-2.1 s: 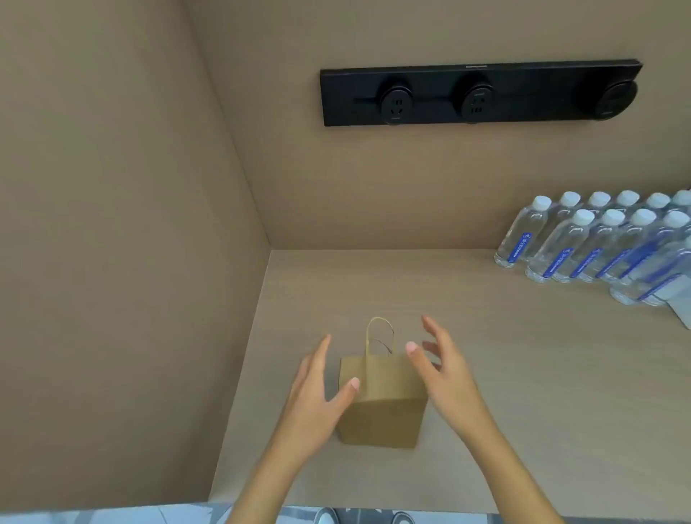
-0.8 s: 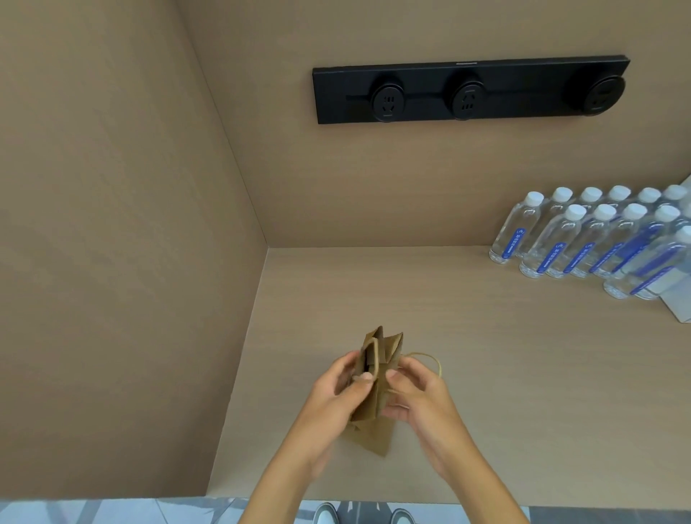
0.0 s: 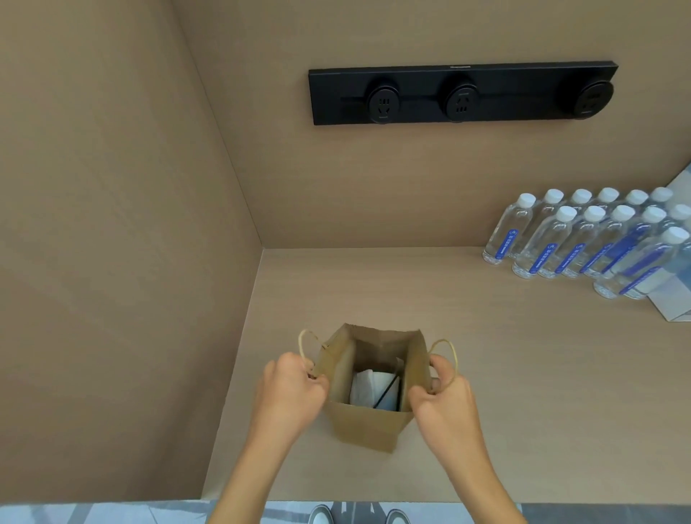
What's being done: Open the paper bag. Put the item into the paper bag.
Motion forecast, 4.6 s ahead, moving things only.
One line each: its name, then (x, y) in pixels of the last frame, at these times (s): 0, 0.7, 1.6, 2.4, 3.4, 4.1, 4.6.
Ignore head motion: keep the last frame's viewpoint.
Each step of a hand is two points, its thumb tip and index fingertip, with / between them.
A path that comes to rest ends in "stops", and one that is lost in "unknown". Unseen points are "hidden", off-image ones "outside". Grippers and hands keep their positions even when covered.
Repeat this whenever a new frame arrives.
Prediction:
brown paper bag: (375, 387) (370, 388) (370, 389) (385, 372) (381, 379) (383, 377) (379, 372)
white and blue paper cup: (374, 390) (374, 390) (374, 390) (361, 409) hidden (354, 410) (351, 408)
left hand: (316, 381)/(302, 393) (327, 358)/(336, 347) (321, 399)/(338, 353) (333, 399)/(349, 343) (327, 396)/(351, 345) (330, 392)/(351, 342) (330, 394)/(348, 339)
right hand: (420, 397)/(407, 362) (391, 405)/(389, 398) (420, 360)/(397, 365) (378, 407)/(380, 402) (373, 403)/(372, 407) (369, 402)/(359, 419) (367, 395)/(365, 403)

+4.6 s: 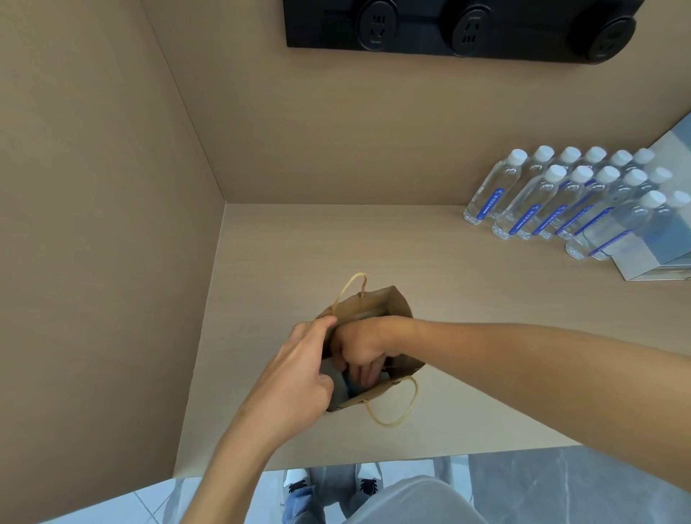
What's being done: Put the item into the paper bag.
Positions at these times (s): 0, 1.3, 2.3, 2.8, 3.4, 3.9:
brown paper bag: (370, 348) (382, 356) (370, 348) (371, 350) stops
white and blue paper cup: (337, 382) hidden (344, 368) (346, 361) (348, 381) (350, 367)
left hand: (316, 372)/(334, 312) (329, 374)/(345, 313) (319, 373)/(339, 314) (325, 358)/(352, 315) (335, 344)/(350, 314) (327, 408)/(311, 319)
right hand: (353, 367)/(349, 373) (334, 383)/(333, 381) (370, 372)/(372, 372) (359, 375)/(354, 372) (368, 365)/(363, 369) (441, 378)/(418, 307)

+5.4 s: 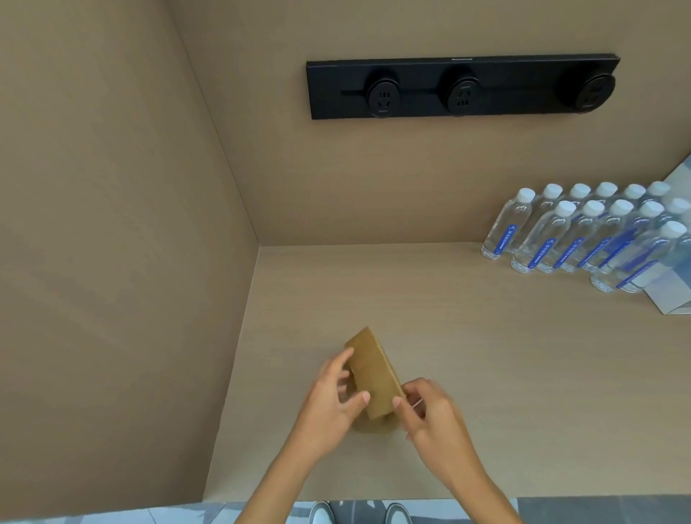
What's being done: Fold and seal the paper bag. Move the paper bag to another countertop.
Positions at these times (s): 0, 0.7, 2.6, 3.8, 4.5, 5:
brown paper bag: (374, 380) (371, 403) hidden (368, 408) outside outside
left hand: (370, 394)/(352, 348) (344, 389)/(348, 367) unknown
right hand: (395, 399)/(396, 396) (419, 392)/(406, 392) unknown

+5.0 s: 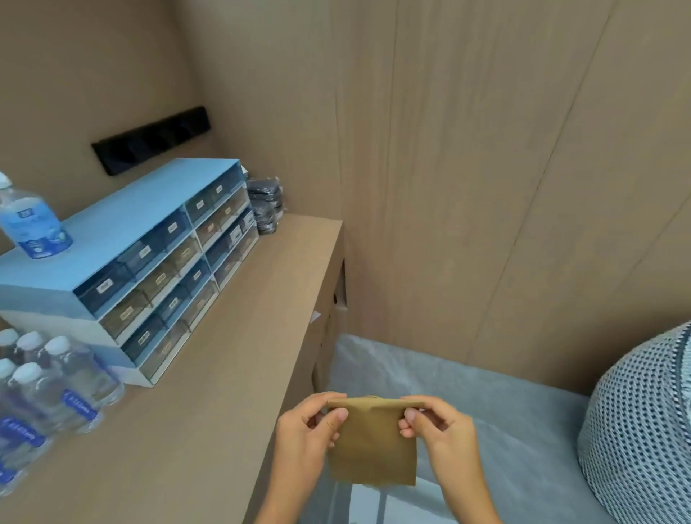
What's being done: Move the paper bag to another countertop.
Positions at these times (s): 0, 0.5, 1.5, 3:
brown paper bag: (374, 441) (404, 294) (307, 229) (273, 231)
left hand: (342, 413)/(346, 402) (382, 280)/(387, 271) (291, 235)/(291, 228) (268, 235)/(266, 233)
right hand: (409, 417)/(399, 406) (429, 285)/(423, 277) (305, 217)/(304, 216) (277, 225)/(275, 223)

